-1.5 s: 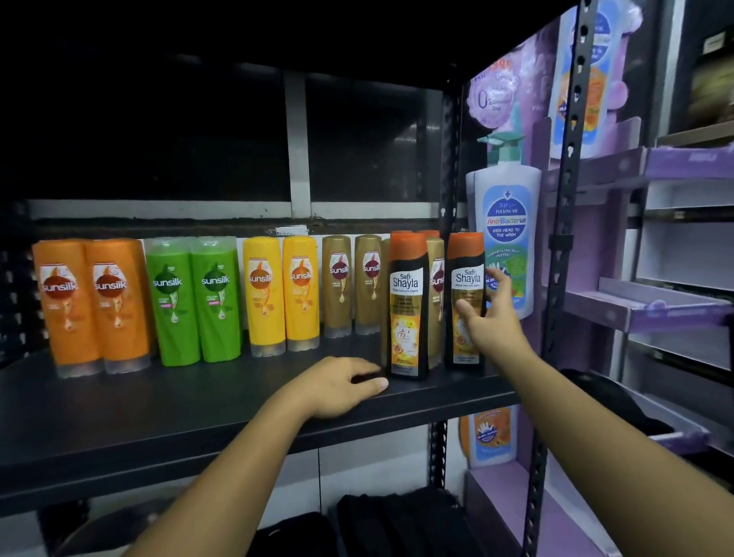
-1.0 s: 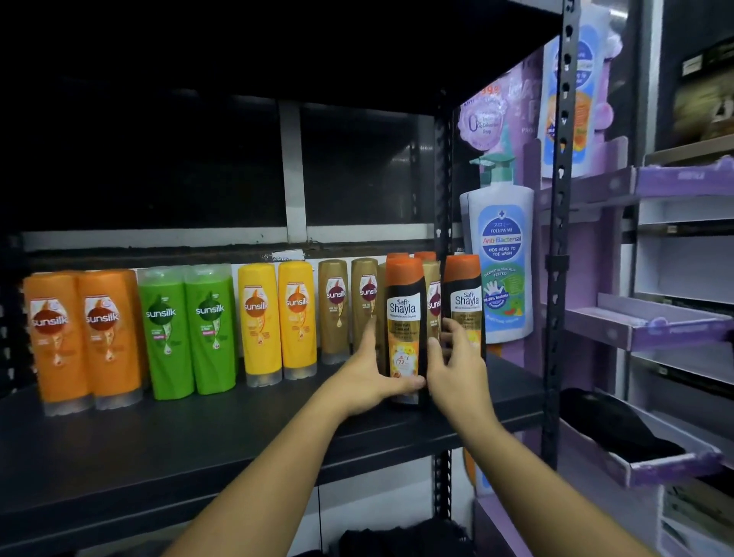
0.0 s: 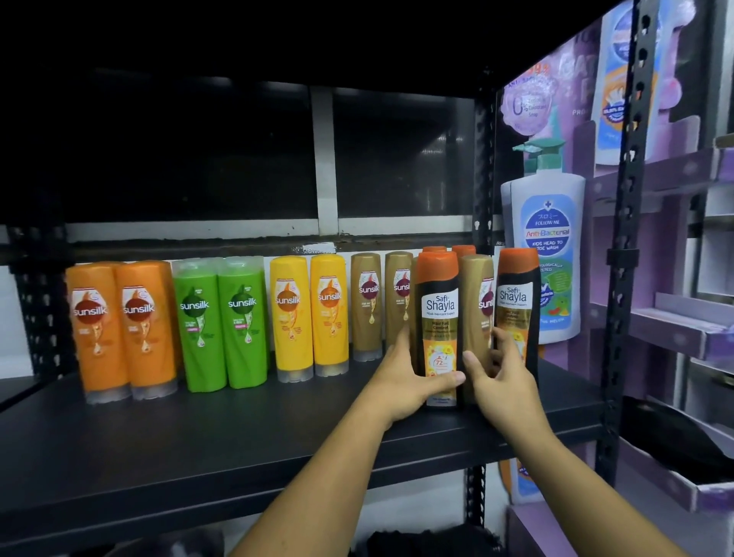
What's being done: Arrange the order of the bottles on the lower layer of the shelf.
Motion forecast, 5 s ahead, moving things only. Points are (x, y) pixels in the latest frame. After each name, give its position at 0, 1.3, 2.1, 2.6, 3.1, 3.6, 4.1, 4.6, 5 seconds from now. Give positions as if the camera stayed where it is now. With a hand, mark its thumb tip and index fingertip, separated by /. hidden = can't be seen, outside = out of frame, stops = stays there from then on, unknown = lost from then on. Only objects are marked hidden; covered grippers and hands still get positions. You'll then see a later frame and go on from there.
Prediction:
black Safi Shayla bottle with orange cap: (438, 328) (462, 312) stops
gold Sunsilk bottle: (477, 322) (490, 330) (444, 332) (408, 327) (422, 313) (413, 312) (407, 312) stops
gold Sunsilk bottle: hidden hidden (382, 322) (371, 321) (369, 318) (371, 313) stops
left hand: (466, 380)/(427, 324) (439, 314)/(449, 308) (394, 340)/(370, 308) (376, 350)/(358, 312) (374, 347)/(350, 308) (376, 342)/(344, 293) stops
right hand: (466, 353)/(489, 326) (477, 353)/(507, 327) (432, 366)/(457, 333) (394, 358)/(419, 327) (411, 340)/(435, 321) (408, 347)/(432, 312) (404, 349)/(427, 308) stops

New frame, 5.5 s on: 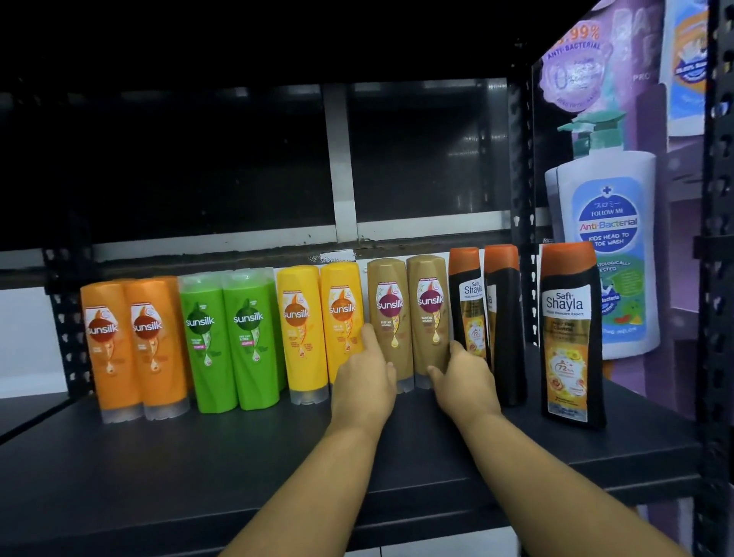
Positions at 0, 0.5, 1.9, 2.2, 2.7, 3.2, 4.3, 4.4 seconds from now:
black Safi Shayla bottle with orange cap: (571, 334) (571, 334) (545, 313) (528, 311) (520, 310) stops
black Safi Shayla bottle with orange cap: (505, 324) (505, 324) (493, 320) (486, 320) (484, 314) (482, 320) stops
black Safi Shayla bottle with orange cap: (468, 310) (468, 310) (468, 310) (468, 310) (468, 310) (468, 310) (461, 286) (460, 287)
left hand: (387, 357)/(369, 325) (416, 393)/(420, 392) (529, 359)/(472, 298) (505, 372)/(471, 304) (509, 360)/(460, 287) (493, 225)/(479, 228) (485, 248)/(477, 254) (495, 239)/(483, 244)
right hand: (433, 364)/(448, 349) (437, 393)/(439, 391) (540, 356)/(557, 328) (526, 349)/(540, 327) (526, 354)/(537, 323) (524, 351)/(537, 322) stops

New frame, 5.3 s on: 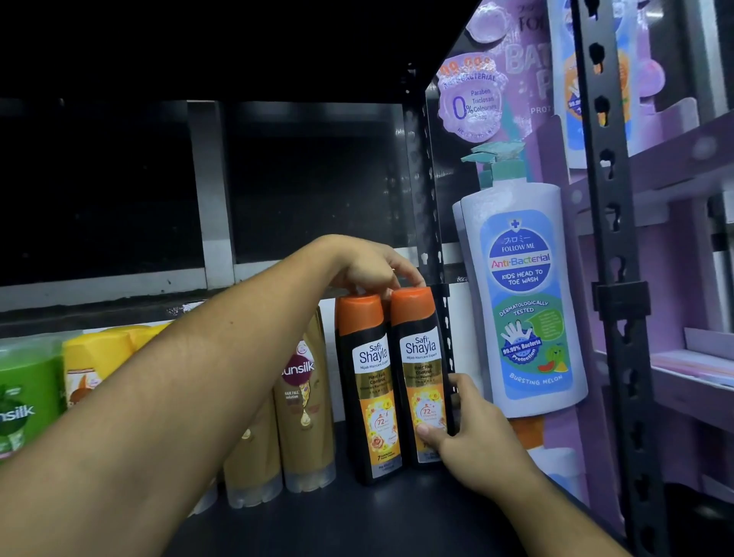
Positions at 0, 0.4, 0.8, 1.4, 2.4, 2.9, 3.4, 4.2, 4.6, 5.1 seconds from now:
gold Sunsilk bottle: (251, 431) (251, 431) (251, 431) (251, 431) (251, 431) (251, 431) (251, 431) (251, 431) (235, 405) (248, 401)
left hand: (381, 297)/(422, 290) (374, 286)/(376, 287) (371, 296)/(371, 301) (364, 274)/(355, 282) (368, 447)/(332, 379) (372, 442)/(328, 374) (355, 462)/(345, 434) outside/(247, 532) (233, 453)/(210, 407) (252, 457)/(217, 399)
right hand: (421, 426)/(435, 387) (421, 425)/(435, 386) (421, 429)/(431, 390) (422, 429)/(430, 395) (426, 438)/(436, 386) (422, 434)/(434, 384) (421, 427)/(441, 398) outside/(291, 514) (272, 456)/(295, 395) (283, 447)/(311, 387)

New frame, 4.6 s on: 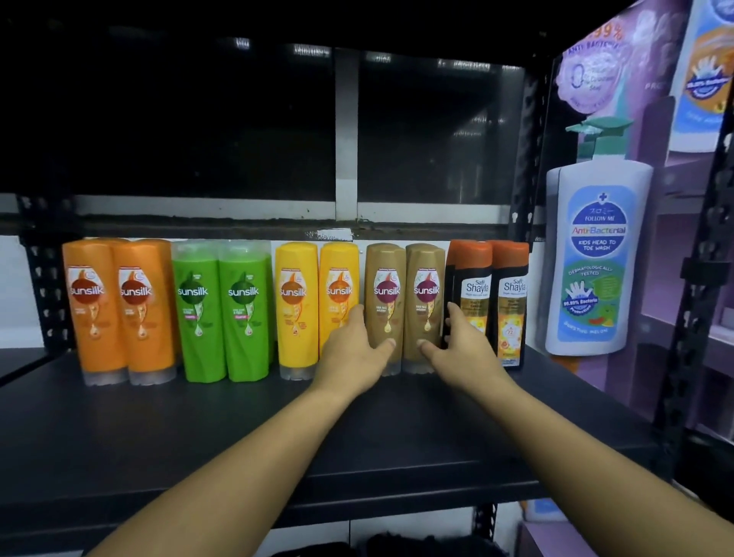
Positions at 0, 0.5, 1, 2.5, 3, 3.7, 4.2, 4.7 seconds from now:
left hand: (394, 336)/(370, 307) (392, 344)/(365, 303) (393, 342)/(362, 298) (292, 409)/(288, 379) (292, 360)/(284, 340) (307, 346)/(266, 286) (305, 346)/(266, 289) (291, 332)/(284, 326)
right hand: (421, 342)/(433, 307) (413, 341)/(434, 305) (417, 340)/(442, 303) (308, 411)/(320, 383) (310, 378)/(326, 340) (327, 343)/(361, 296) (327, 343)/(363, 295) (333, 349)/(349, 340)

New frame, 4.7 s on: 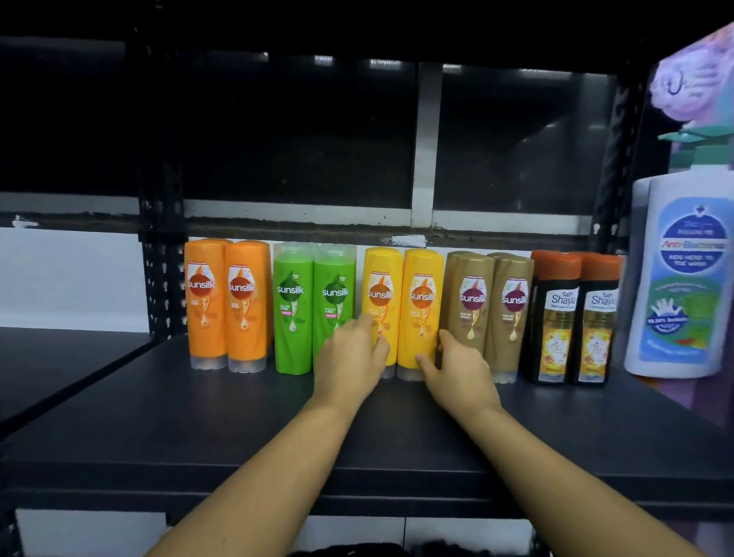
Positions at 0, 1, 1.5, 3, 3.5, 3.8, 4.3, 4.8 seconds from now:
left hand: (381, 334)/(372, 327) (475, 338)/(446, 289) (461, 377)/(450, 358) (281, 350)/(272, 327) (305, 328)/(269, 263) (307, 343)/(274, 274) (304, 340)/(269, 275) (296, 329)/(269, 282)
right hand: (419, 353)/(434, 345) (508, 359)/(526, 327) (486, 378)/(493, 373) (332, 358)/(352, 325) (332, 343)/(356, 283) (332, 353)/(355, 288) (330, 350)/(354, 288) (329, 346)/(347, 299)

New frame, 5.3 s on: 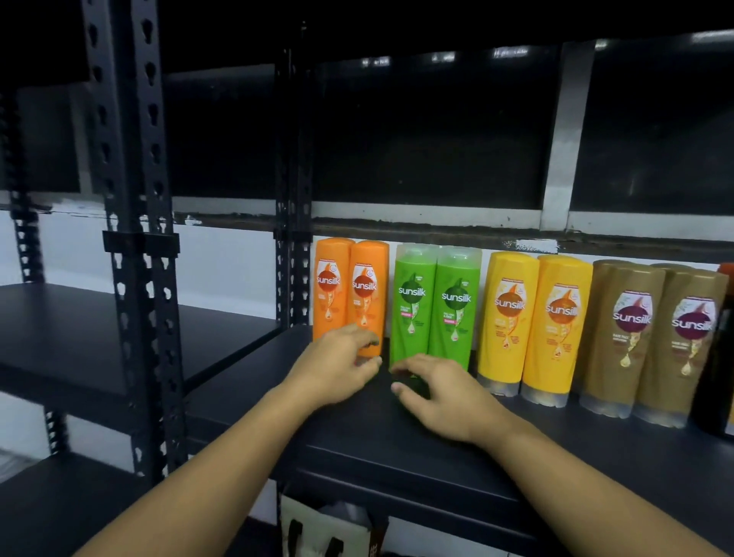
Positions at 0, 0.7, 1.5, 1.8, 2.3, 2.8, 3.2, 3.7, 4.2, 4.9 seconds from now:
left hand: (379, 357)/(378, 340) (322, 366)/(327, 349) (339, 260)/(344, 233) (335, 257)/(339, 232) (332, 252)/(336, 235) (353, 237)/(342, 234) (349, 243)/(341, 236) (343, 230)/(336, 230) (428, 255)/(424, 236) (431, 265)/(427, 237)
right hand: (393, 384)/(389, 368) (329, 396)/(332, 366) (351, 267)/(347, 240) (351, 260)/(346, 239) (344, 258)/(344, 240) (356, 238)/(369, 229) (355, 247)/(366, 242) (360, 228)/(371, 227) (441, 259)/(437, 241) (438, 257)/(438, 246)

